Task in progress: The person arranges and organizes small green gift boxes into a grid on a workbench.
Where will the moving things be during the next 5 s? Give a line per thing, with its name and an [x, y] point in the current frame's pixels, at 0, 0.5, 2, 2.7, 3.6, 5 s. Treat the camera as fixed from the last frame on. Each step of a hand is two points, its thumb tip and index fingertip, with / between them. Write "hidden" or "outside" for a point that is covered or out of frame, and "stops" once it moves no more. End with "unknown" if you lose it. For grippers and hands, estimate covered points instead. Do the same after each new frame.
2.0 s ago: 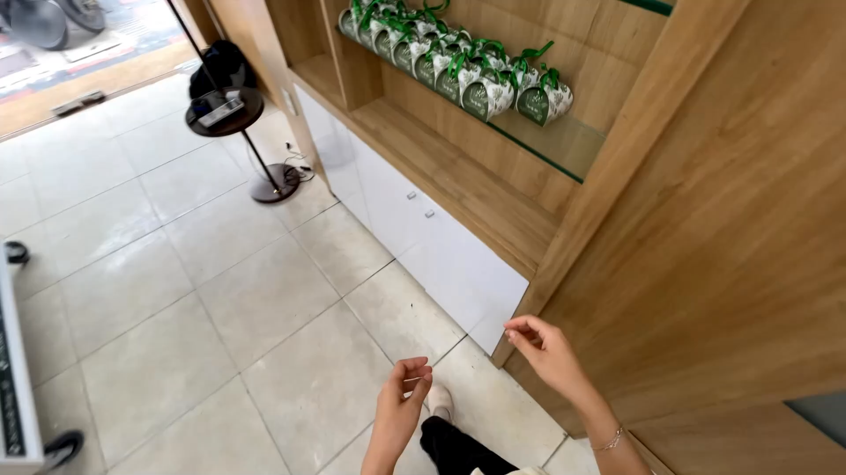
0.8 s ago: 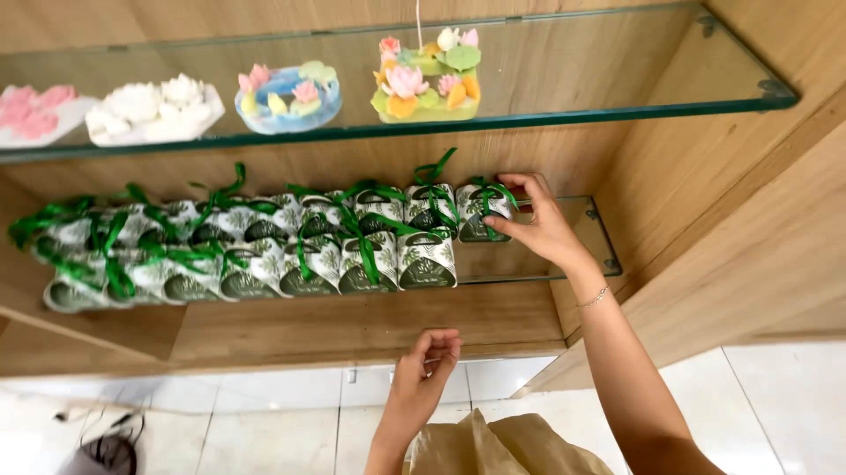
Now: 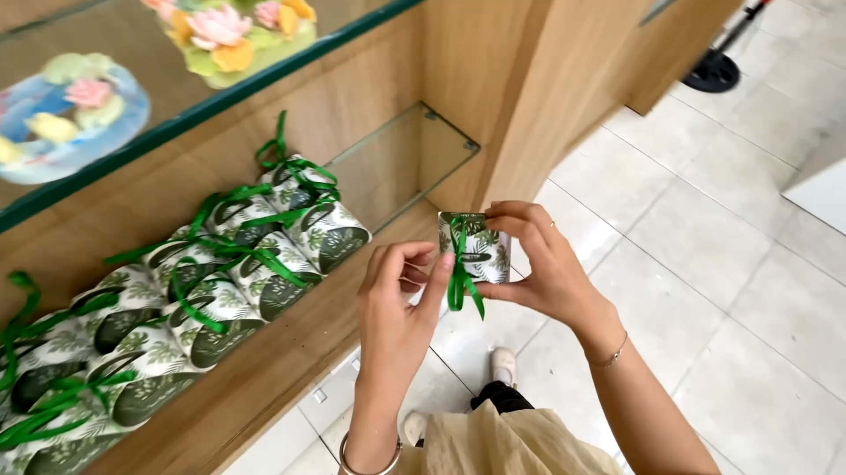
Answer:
green leaf-print gift box with ribbon: [473, 249] [622, 270] outside outside outside outside
left hand: [447, 258]/[433, 250] [611, 275]/[604, 262] outside outside outside outside
right hand: [471, 289]/[490, 224] [614, 306]/[636, 240] outside outside outside outside

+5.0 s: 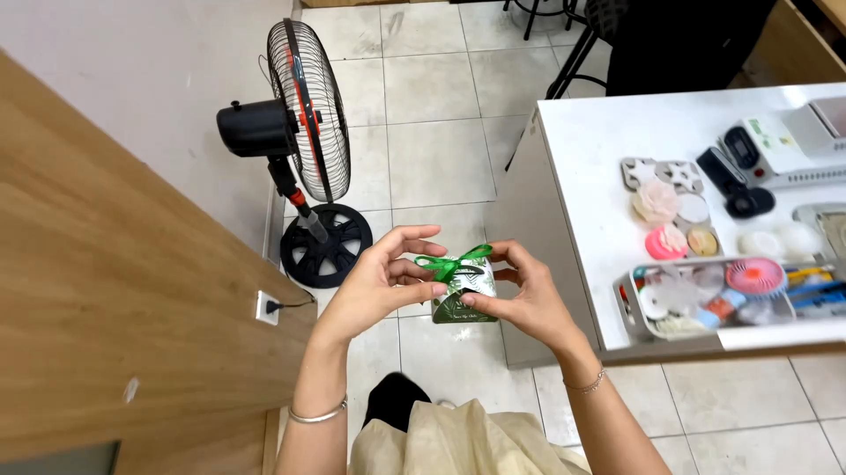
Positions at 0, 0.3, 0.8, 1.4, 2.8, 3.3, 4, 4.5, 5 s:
green leaf-print gift box with ribbon: [463, 288] [451, 158] [440, 30] outside outside outside outside outside outside
left hand: [440, 291]/[439, 232] [447, 187]/[421, 141] [429, 83]/[410, 63] outside outside outside outside outside outside
right hand: [465, 299]/[479, 254] [450, 201]/[472, 165] [441, 90]/[473, 56] [435, 7]/outside outside outside outside outside outside

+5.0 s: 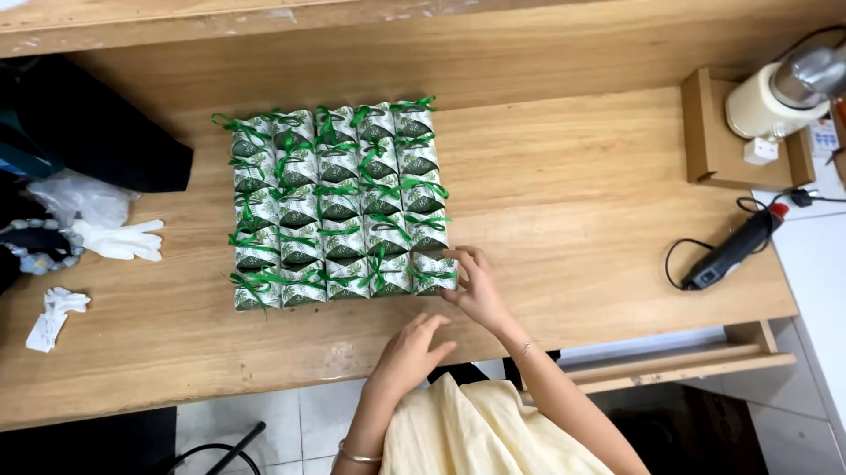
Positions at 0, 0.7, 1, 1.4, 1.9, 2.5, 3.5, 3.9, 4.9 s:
green leaf-print gift box with ribbon: [434, 273] [441, 254] [442, 244] [438, 239] [449, 229] [377, 289] hidden hidden hidden
left hand: [453, 343]/[446, 323] [472, 305]/[450, 278] [464, 299]/[450, 284] [448, 311]/[436, 299] [433, 339]/[422, 326] outside outside outside outside
right hand: [440, 293]/[442, 253] [446, 271]/[451, 239] [441, 260]/[453, 228] [440, 260]/[456, 223] [459, 253]/[472, 208] [219, 371]/[197, 347] outside outside outside

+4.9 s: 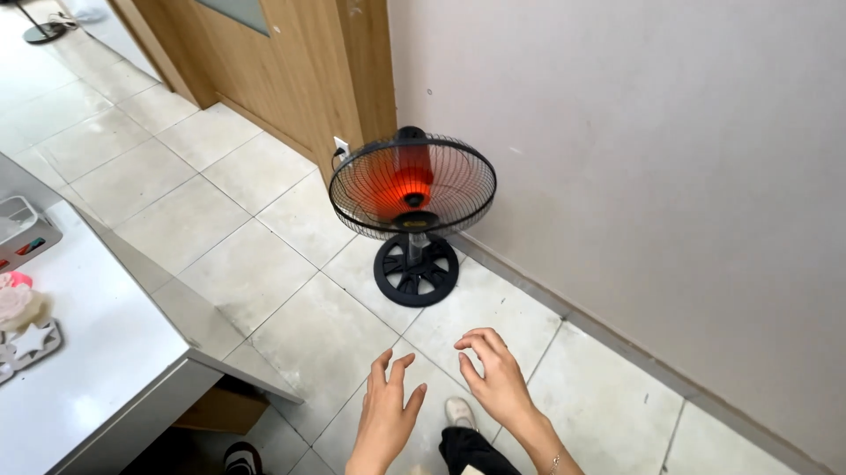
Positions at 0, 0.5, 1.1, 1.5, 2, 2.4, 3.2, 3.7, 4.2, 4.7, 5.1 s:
left hand: [423, 388]/[410, 354] [382, 290]/[355, 265] [269, 195]/[251, 177] [242, 164]/[226, 151] [205, 105]/[191, 98] [170, 79]/[158, 74] [113, 27]/[105, 23] [92, 10]/[79, 6] outside outside outside
right hand: [463, 358]/[460, 350] [396, 246]/[392, 241] [273, 154]/[270, 150] [243, 118]/[241, 116] [209, 68]/[208, 68] [181, 45]/[180, 44] outside outside outside outside outside

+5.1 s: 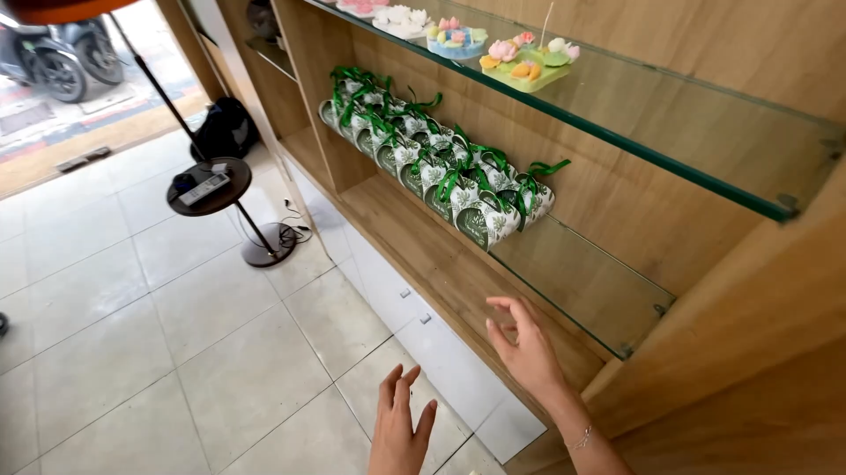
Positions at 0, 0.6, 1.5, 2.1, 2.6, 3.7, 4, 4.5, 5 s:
green leaf-print gift box with ribbon: [485, 220] [485, 220] [505, 284] [450, 421] outside outside hidden hidden hidden
left hand: [432, 401]/[416, 372] [435, 270]/[437, 249] [462, 306]/[492, 273] [422, 419]/[488, 400] outside unknown
right hand: [490, 322]/[491, 302] [483, 227]/[512, 196] [492, 293]/[544, 289] [487, 456]/[502, 428] outside unknown

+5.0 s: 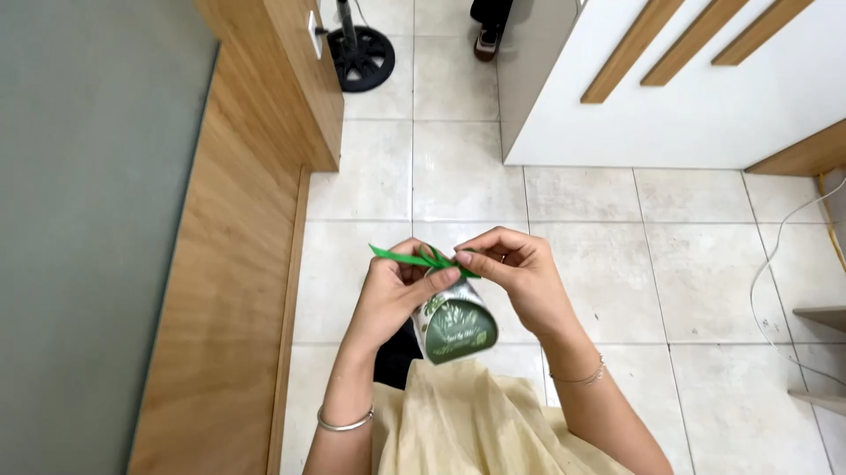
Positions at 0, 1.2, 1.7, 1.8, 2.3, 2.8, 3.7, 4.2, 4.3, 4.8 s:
green leaf-print gift box with ribbon: [453, 319] outside outside outside outside outside outside outside outside outside
left hand: [453, 272]/[443, 272] outside outside outside outside outside outside outside outside outside
right hand: [469, 257]/[466, 252] outside outside outside outside outside outside outside outside outside

